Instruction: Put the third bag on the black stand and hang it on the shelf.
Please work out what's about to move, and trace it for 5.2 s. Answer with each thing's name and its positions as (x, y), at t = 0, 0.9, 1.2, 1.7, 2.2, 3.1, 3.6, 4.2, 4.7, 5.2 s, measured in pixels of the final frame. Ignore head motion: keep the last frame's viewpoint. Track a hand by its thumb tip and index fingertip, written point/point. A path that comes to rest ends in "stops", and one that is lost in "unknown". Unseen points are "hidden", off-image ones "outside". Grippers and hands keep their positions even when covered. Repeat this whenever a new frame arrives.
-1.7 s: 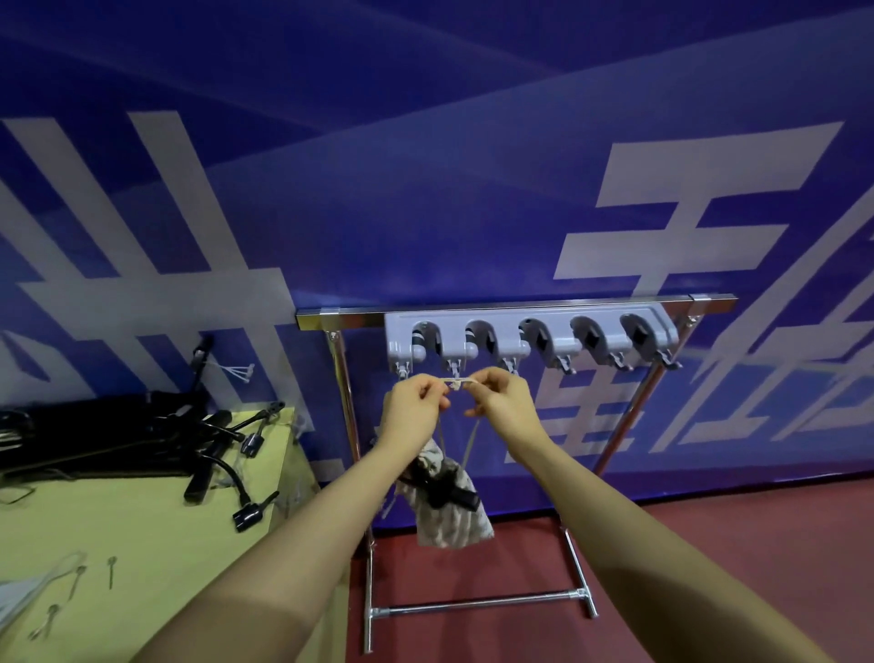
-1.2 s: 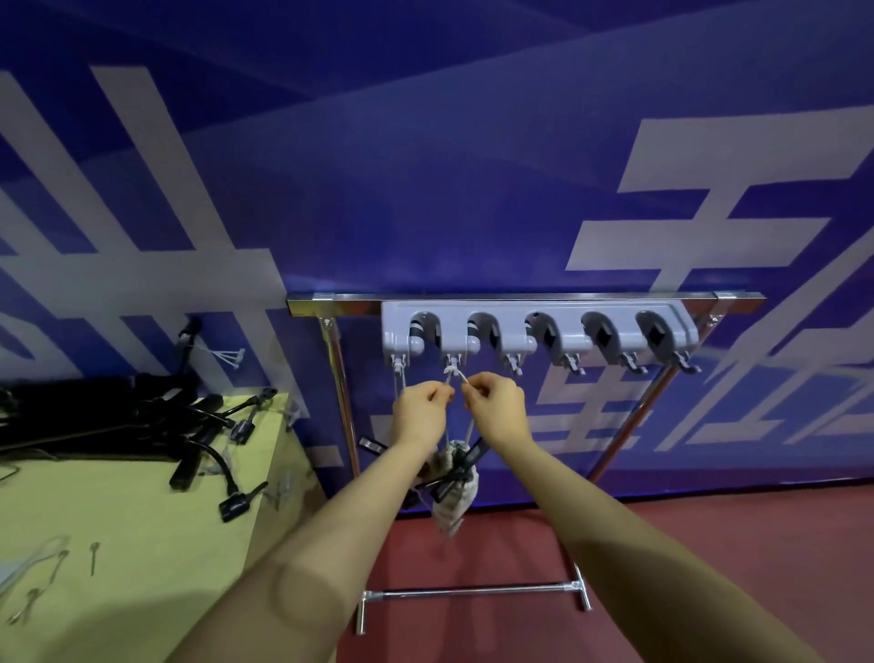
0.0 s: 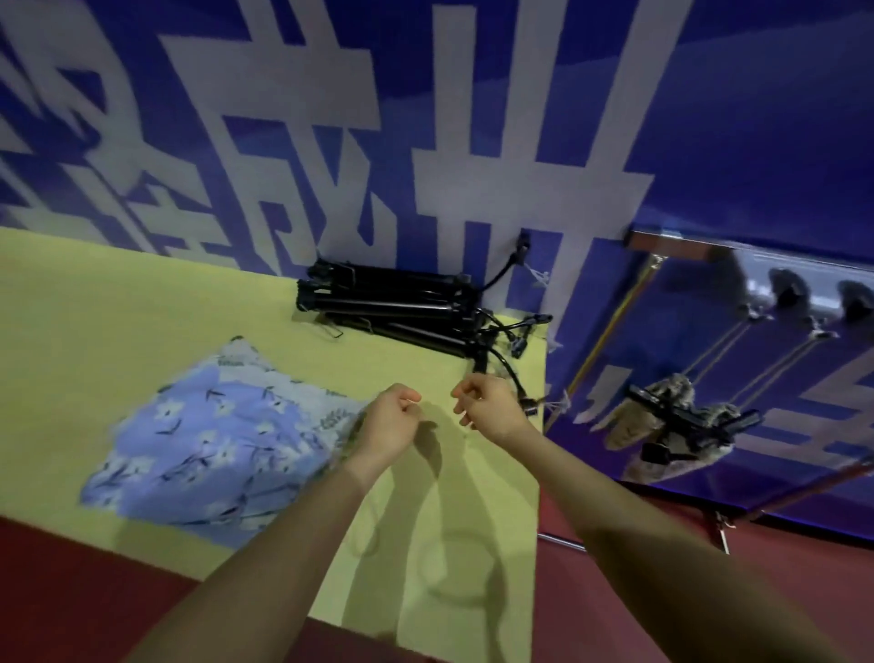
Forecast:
blue floral drawstring bag: (212, 451) (227, 450) (240, 444) (244, 429) (251, 439) (262, 421) (288, 412) (306, 432) (311, 440) (315, 425)
left hand: (413, 407)/(422, 401) (287, 428)/(293, 409) (283, 419)/(308, 392) (323, 374)/(297, 313) (326, 397)/(309, 357) (262, 365)/(267, 309) (279, 335)/(277, 307) (283, 300)/(278, 276) (283, 308)/(277, 284) (294, 339)/(276, 283)
right hand: (471, 400)/(457, 399) (325, 394)/(331, 404) (349, 356)/(350, 364) (407, 374)/(405, 370) (420, 405)/(424, 411) (323, 368)/(327, 376) (317, 338)/(310, 334) (368, 317)/(375, 282) (374, 308)/(372, 284) (354, 297)/(369, 265)

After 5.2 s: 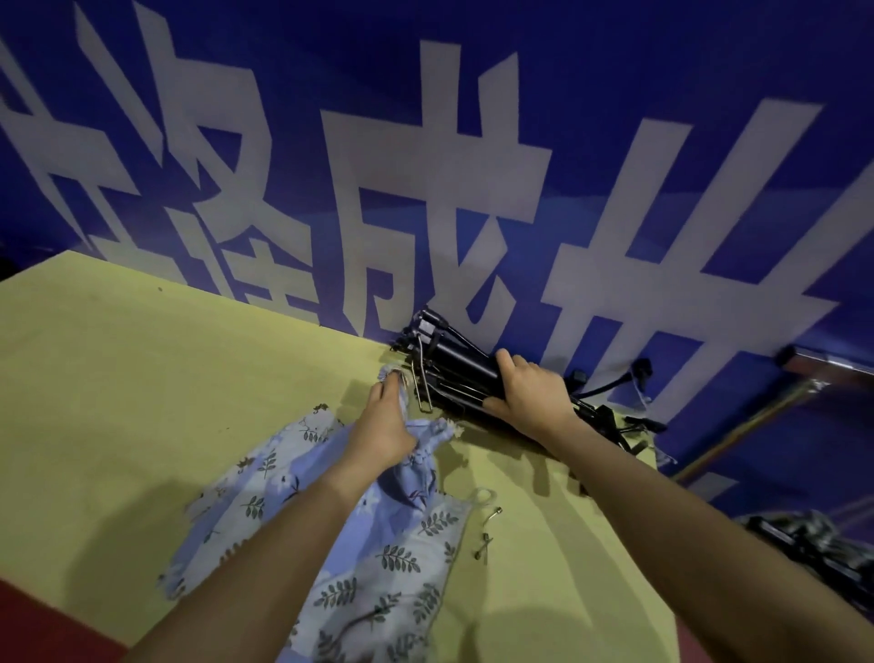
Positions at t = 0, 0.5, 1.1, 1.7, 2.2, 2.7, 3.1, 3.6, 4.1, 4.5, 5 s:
blue floral drawstring bag: (376, 499) (368, 515) (354, 537) (377, 516) (365, 523) (348, 536) (327, 530) (303, 505) (293, 509) (292, 510) (285, 490)
black hand pump with hose: (505, 383) (524, 421) (510, 458) (494, 379) (451, 340) (391, 350) (387, 373) (372, 360) (342, 382) (342, 374) (332, 309)
left hand: (413, 434)/(395, 367) (414, 462)/(398, 374) (397, 487)/(409, 390) (434, 437)/(422, 409) (416, 442)/(408, 404) (389, 439)/(374, 402) (371, 457)/(364, 383) (339, 353)/(330, 268) (325, 378)/(358, 319) (326, 333)/(358, 320) (344, 313)/(352, 288)
right hand: (481, 393)/(497, 357) (504, 436)/(507, 385) (483, 474)/(472, 451) (463, 415)/(442, 387) (402, 451)/(406, 425) (400, 360)/(405, 321) (392, 346)/(405, 328) (350, 367)/(379, 339) (371, 388)/(353, 374) (420, 260)/(414, 292) (352, 181)/(367, 244)

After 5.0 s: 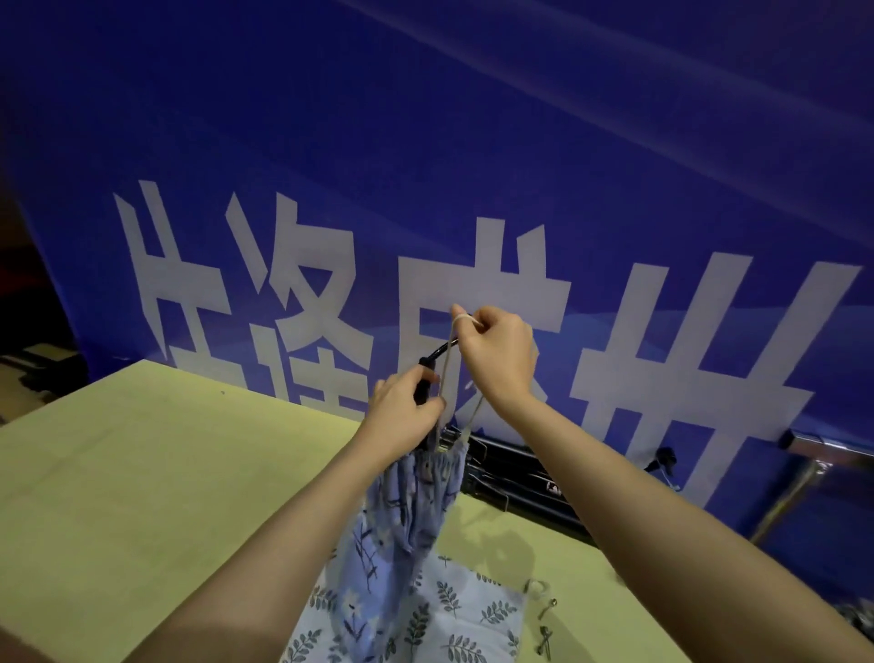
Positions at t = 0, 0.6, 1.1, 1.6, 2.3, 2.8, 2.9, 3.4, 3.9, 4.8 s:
blue floral drawstring bag: (396, 540) (444, 495) (532, 498) (682, 576) outside outside outside outside outside outside
black hand pump with hose: (425, 394) (463, 364) (578, 351) (818, 439) outside outside outside outside outside outside
left hand: (437, 396)/(439, 378) (486, 386)/(463, 358) (585, 369)/(557, 362) (763, 460)/(717, 456) outside outside outside outside outside outside
right hand: (457, 305)/(466, 344) (495, 240)/(495, 297) (582, 232)/(615, 286) (864, 303)/outside outside outside outside outside outside outside

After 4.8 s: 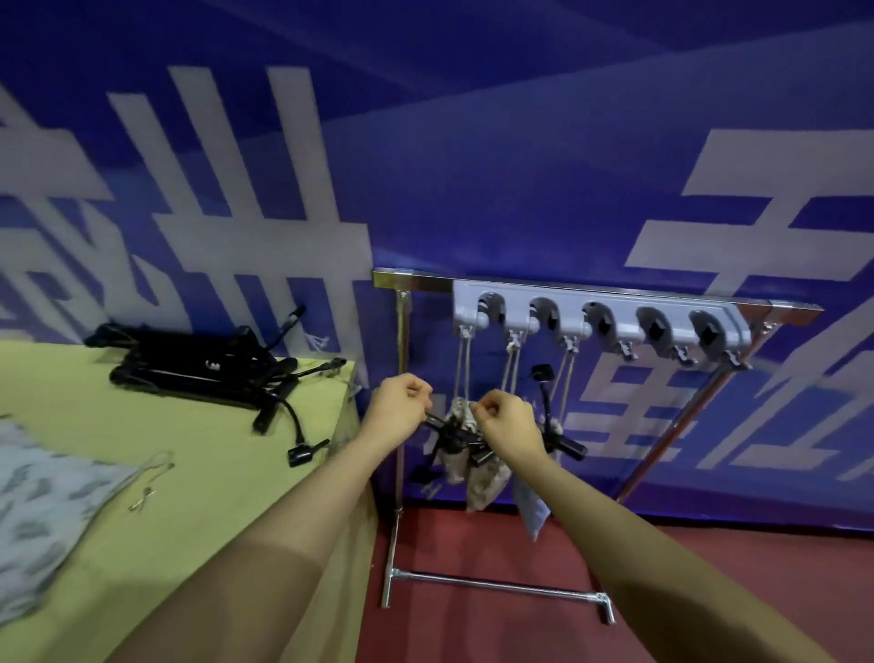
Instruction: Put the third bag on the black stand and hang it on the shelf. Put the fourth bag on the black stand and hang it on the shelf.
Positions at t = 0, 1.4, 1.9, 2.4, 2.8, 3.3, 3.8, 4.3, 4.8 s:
white leaf-print drawstring bag: (41, 513) outside outside outside outside outside outside outside (32, 459)
small metal inflation needle: (161, 470) (161, 470) (161, 470) (161, 470) (155, 461) (7, 437) hidden hidden hidden
left hand: (423, 392)/(433, 397) (72, 502)/(73, 501) (25, 482)/(56, 440) (41, 455)/(52, 394) (38, 450)/(66, 391) outside outside outside (31, 390)/(70, 365)
right hand: (473, 404)/(479, 418) (90, 491)/(86, 486) (90, 432)/(88, 442) (164, 469)/(158, 456) (169, 458)/(161, 464) (10, 443)/outside (18, 431)/(8, 395) (88, 361)/(85, 355) (162, 392)/(179, 371)

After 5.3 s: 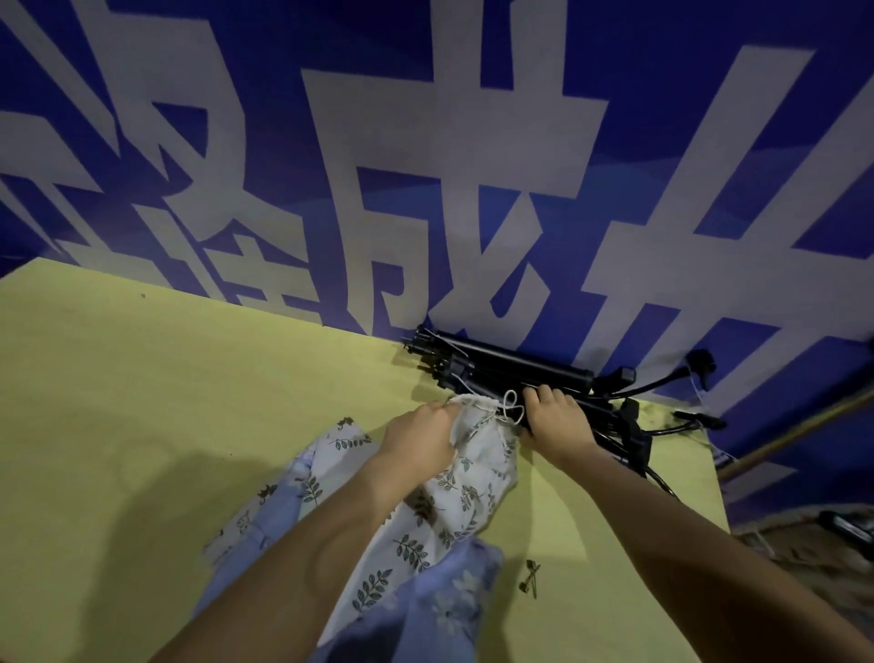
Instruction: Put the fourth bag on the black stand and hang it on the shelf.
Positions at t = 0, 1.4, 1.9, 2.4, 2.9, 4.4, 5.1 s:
white leaf-print drawstring bag: (426, 509) (401, 566) (432, 547) (409, 552) (420, 566) (422, 577) (438, 529)
black hand pump with hose: (546, 417) (559, 466) (536, 417) (484, 362) (444, 377) (432, 443) (415, 374)
left hand: (438, 436)/(459, 397) (452, 511)/(460, 404) (475, 464)/(447, 424) (453, 471)/(420, 440) (449, 480)/(408, 457) (442, 390)/(445, 334) (428, 393)/(409, 338)
right hand: (521, 423)/(528, 393) (526, 497)/(504, 435) (515, 473)/(519, 427) (460, 470)/(465, 446) (486, 439)/(485, 444) (500, 454)/(477, 417) (585, 314)/(600, 322)

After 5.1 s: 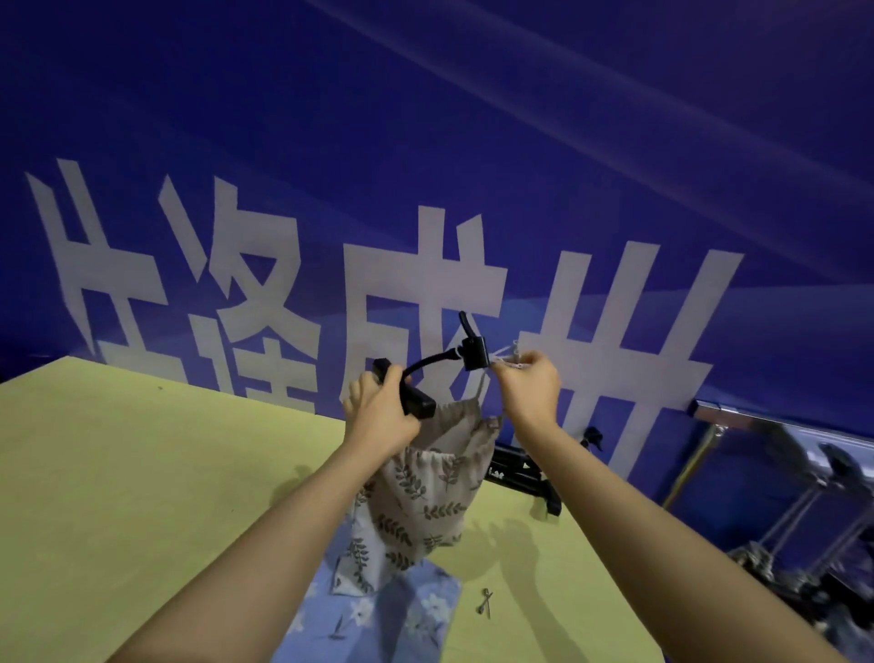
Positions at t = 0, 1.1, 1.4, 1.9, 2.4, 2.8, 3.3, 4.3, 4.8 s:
white leaf-print drawstring bag: (417, 495) (434, 499) (430, 483) (443, 474) (452, 501) (455, 508) (489, 500) outside outside
black hand pump with hose: (407, 394) (431, 406) (431, 400) (460, 379) (480, 380) (489, 380) (514, 358) outside outside
left hand: (413, 409)/(403, 378) (448, 374)/(456, 367) (470, 376)/(463, 376) (467, 389)/(471, 357) (483, 375)/(467, 379) (477, 386)/(466, 380) (524, 348)/(487, 368) outside/(857, 528) outside
right hand: (495, 358)/(503, 363) (511, 352)/(519, 370) (500, 292)/(513, 329) (504, 272)/(512, 317) (483, 276)/(494, 317) (532, 272)/(542, 309) (570, 237)/(579, 291) outside outside

